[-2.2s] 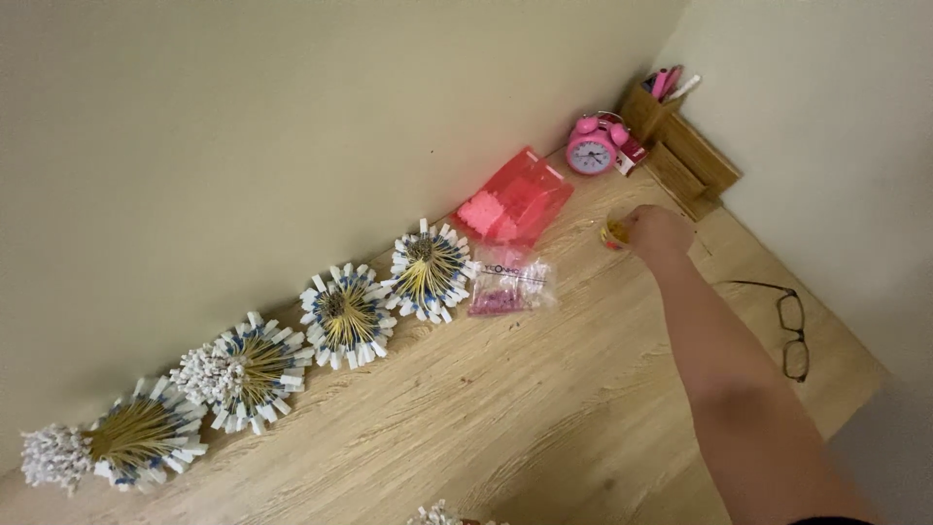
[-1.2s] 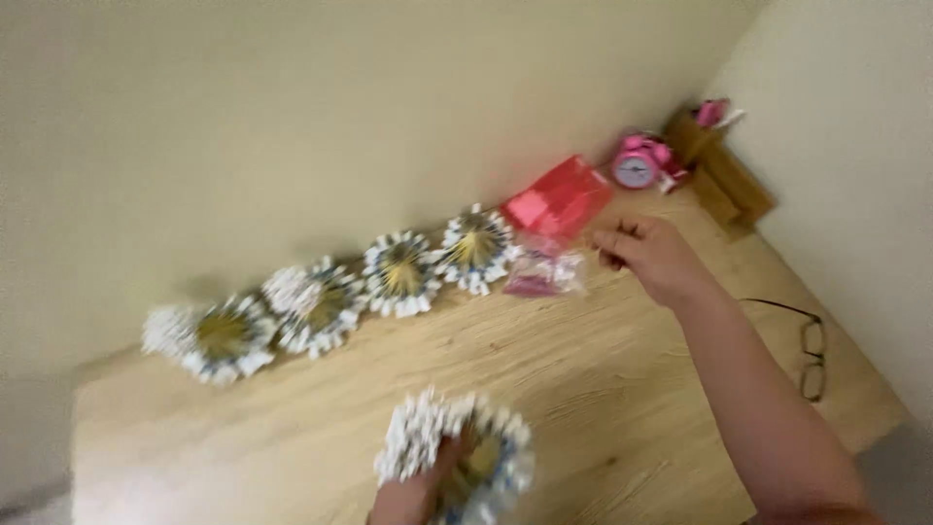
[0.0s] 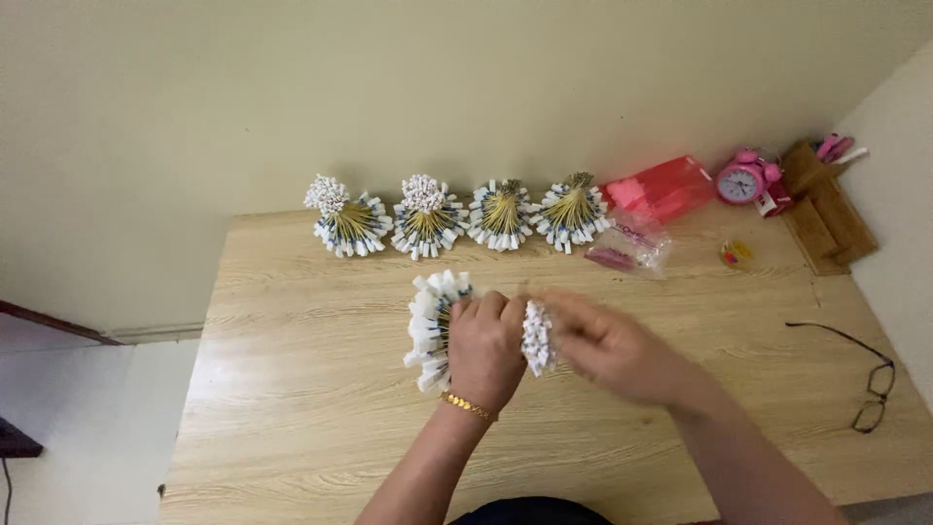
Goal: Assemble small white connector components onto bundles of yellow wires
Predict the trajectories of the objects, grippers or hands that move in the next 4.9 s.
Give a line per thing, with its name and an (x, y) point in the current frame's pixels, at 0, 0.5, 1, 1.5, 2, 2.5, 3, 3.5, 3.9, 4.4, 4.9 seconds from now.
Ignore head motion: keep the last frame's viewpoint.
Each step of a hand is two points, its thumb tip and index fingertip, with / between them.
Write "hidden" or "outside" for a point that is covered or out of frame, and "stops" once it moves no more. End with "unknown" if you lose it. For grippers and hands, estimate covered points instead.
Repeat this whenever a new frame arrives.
yellow wire bundle with white connectors: (474, 332) (486, 357) (510, 349) (475, 348) (513, 345) (505, 337) (524, 379) (519, 379) (517, 366) (521, 359) (520, 354)
thin yellow rubber band: (528, 298) (477, 328) (493, 335) (509, 342) (531, 350) hidden hidden hidden hidden hidden hidden
left hand: (518, 317)/(526, 302) (508, 320)/(503, 310) (532, 327)/(525, 312) (510, 356)/(512, 338) (540, 381)/(522, 307) (559, 371)/(532, 320) (551, 345)/(541, 330) (467, 295)/(540, 300) (529, 344)/(537, 323) (504, 338)/(514, 315) (506, 338)/(516, 313)
right hand: (565, 341)/(531, 288) (573, 370)/(552, 371) (601, 292)/(555, 279) (497, 383)/(501, 314) (533, 334)/(526, 296) (515, 347)/(498, 305) (468, 339)/(466, 317) (486, 352)/(460, 288) (517, 317)/(487, 269) (515, 308)/(502, 302) (515, 312)/(499, 299)

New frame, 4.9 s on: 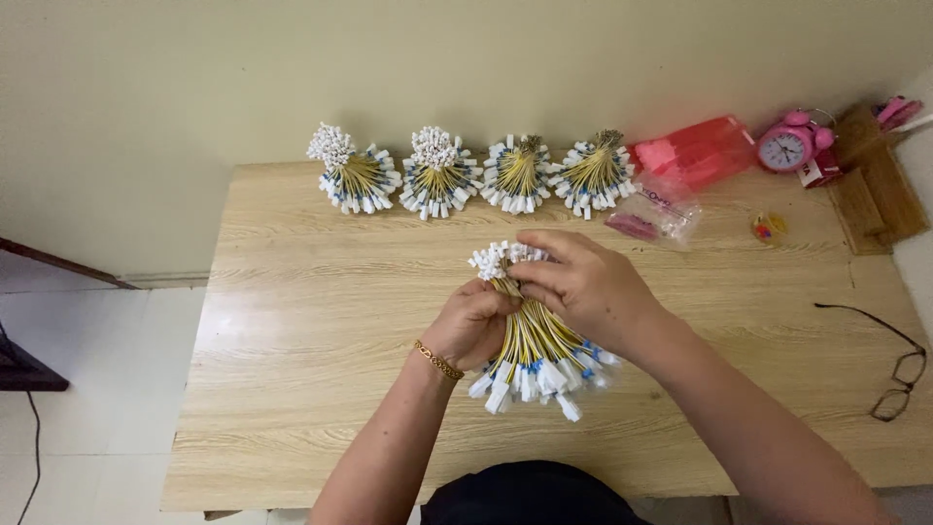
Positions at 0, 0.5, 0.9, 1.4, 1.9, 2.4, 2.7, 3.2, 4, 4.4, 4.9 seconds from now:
left hand: (516, 310)/(528, 284) (538, 318)/(542, 289) (524, 311)/(530, 290) (532, 323)/(534, 306) (538, 325)/(542, 290) (527, 325)/(531, 296) (525, 325)/(531, 302) (535, 319)/(543, 290) (536, 314)/(542, 290) (530, 325)/(536, 304) (545, 313)/(551, 292)
right hand: (529, 287)/(512, 273) (522, 286)/(520, 274) (530, 274)/(519, 267) (525, 294)/(522, 273) (517, 293)/(525, 286) (521, 278)/(527, 266) (526, 277)/(527, 264) (521, 290)/(525, 274) (545, 284)/(538, 278) (528, 292)/(539, 284) (535, 275)/(543, 262)

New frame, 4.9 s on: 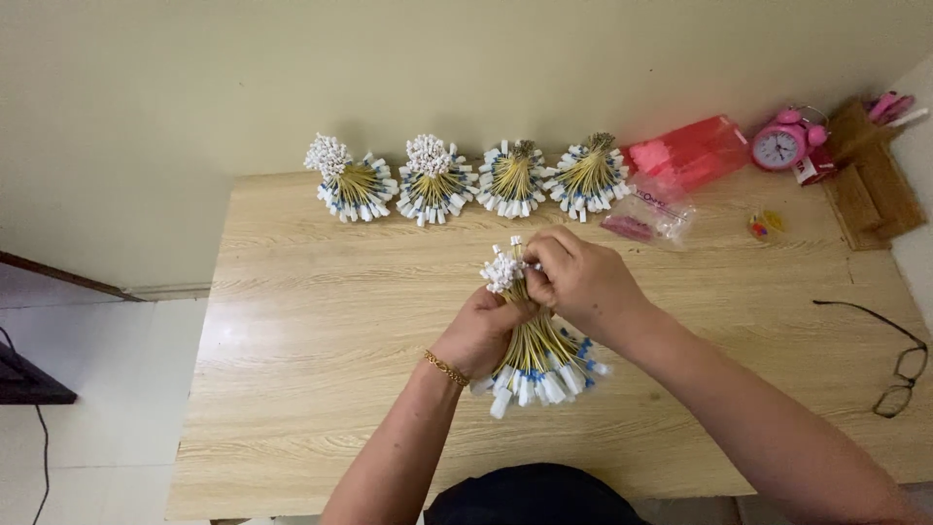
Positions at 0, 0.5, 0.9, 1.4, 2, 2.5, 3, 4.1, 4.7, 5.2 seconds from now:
yellow wire bundle with white connectors: (531, 332) (525, 332) (522, 315) (517, 312) (507, 315) (481, 278) (483, 293) (477, 292) (473, 283) (475, 284)
left hand: (538, 309)/(545, 288) (545, 303)/(545, 275) (547, 293)/(546, 271) (517, 283)/(529, 265) (511, 264)/(509, 241) (448, 256)/(466, 224) (453, 252)/(470, 220) (442, 261)/(449, 203) (420, 244)/(440, 199) (417, 247)/(444, 197)
right hand: (526, 271)/(533, 258) (524, 263)/(503, 249) (532, 258)/(511, 240) (636, 173)/(575, 103) (503, 263)/(489, 204) (550, 353)/(526, 341) (532, 316)/(537, 305) (500, 348)/(504, 304) (510, 343)/(506, 320) (529, 320)/(518, 306)

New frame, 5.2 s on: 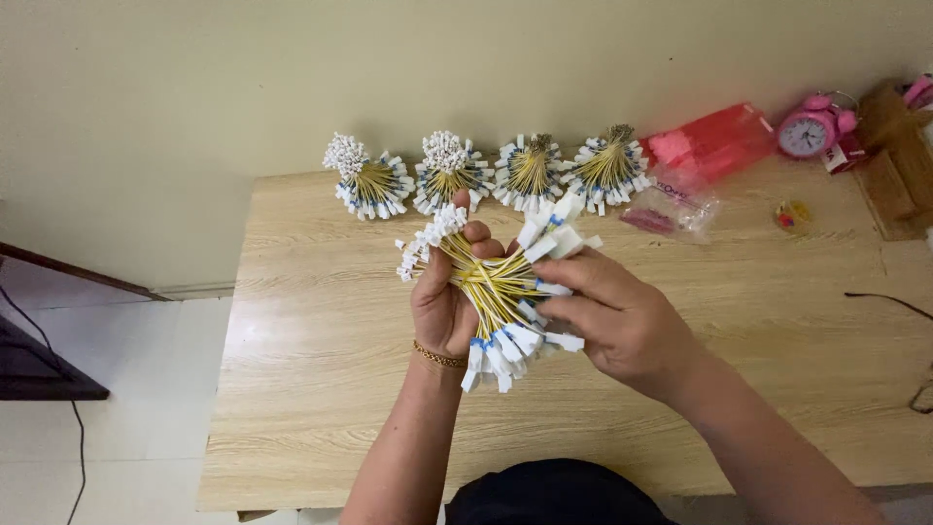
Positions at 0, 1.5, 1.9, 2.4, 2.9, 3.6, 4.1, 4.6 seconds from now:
yellow wire bundle with white connectors: (496, 283) (481, 273) (504, 261) (524, 249) (523, 252) (496, 255) stops
thin yellow rubber band: (483, 271) (452, 263) (475, 252) (504, 239) (504, 239) hidden hidden hidden
left hand: (437, 246)/(462, 196) (409, 244)/(448, 209) (483, 234)/(499, 238) (545, 258)/(540, 253) (518, 279)/(523, 271) (493, 238)/(520, 234) (489, 233)/(519, 245) (477, 236)/(522, 239)
right hand: (551, 319)/(541, 305) (590, 284)/(588, 233) (552, 265)/(584, 209) (587, 236)/(592, 210) (582, 222)/(581, 214) (542, 324)/(524, 316) (527, 304)/(532, 290) (579, 265)/(581, 219)

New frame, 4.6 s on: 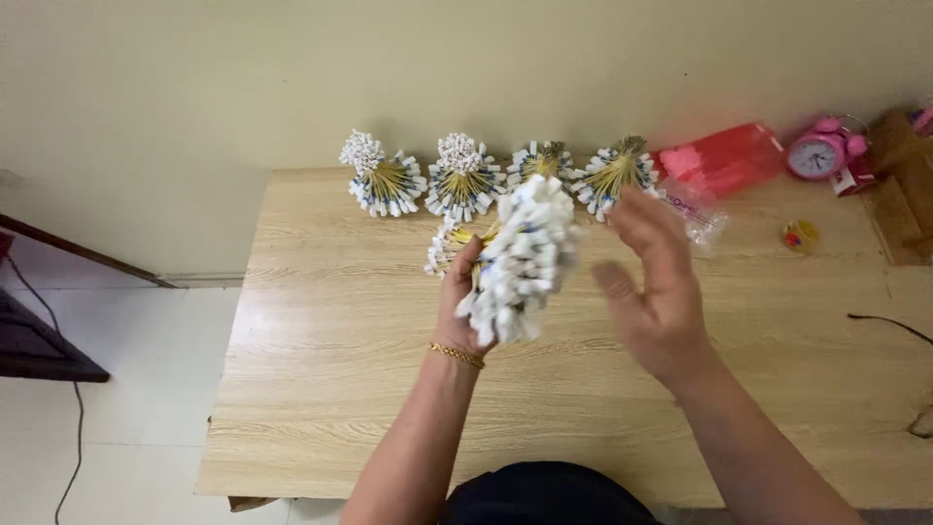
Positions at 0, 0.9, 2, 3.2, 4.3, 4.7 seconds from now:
yellow wire bundle with white connectors: (504, 255) (499, 260) (473, 259) (477, 246) (484, 252) (486, 258)
left hand: (489, 236)/(533, 242) (486, 250)/(514, 235) (436, 270)/(461, 256) (416, 282)/(443, 264) (450, 234)/(485, 212) (460, 239)/(502, 220)
right hand: (590, 267)/(594, 223) (553, 253)/(540, 220) (520, 294)/(531, 272) (489, 315)/(484, 260) (528, 309)/(535, 287) (504, 298)/(508, 289)

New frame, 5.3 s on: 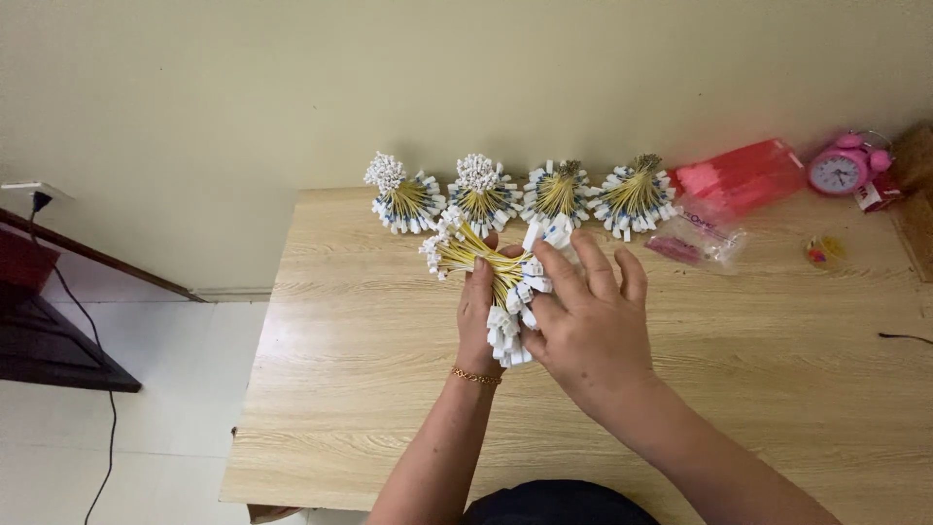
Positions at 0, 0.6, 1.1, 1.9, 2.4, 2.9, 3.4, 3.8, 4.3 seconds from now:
yellow wire bundle with white connectors: (503, 274) (503, 287) (470, 289) (466, 297) (463, 305) (464, 309) (467, 312) (460, 302) (457, 285)
left hand: (480, 261)/(496, 240) (486, 260)/(512, 241) (485, 281)/(525, 248) (463, 267)/(507, 248) (453, 269)/(496, 255) (444, 272)/(497, 261) (449, 272)/(500, 258) (444, 264)/(486, 246) (432, 271)/(470, 246)
right hand: (526, 325)/(548, 312) (533, 322)/(535, 312) (610, 298)/(615, 246) (533, 336)/(521, 326) (538, 352)/(528, 334) (525, 354)/(533, 330) (535, 355)/(540, 341) (547, 332)/(541, 293) (547, 324)/(548, 286)

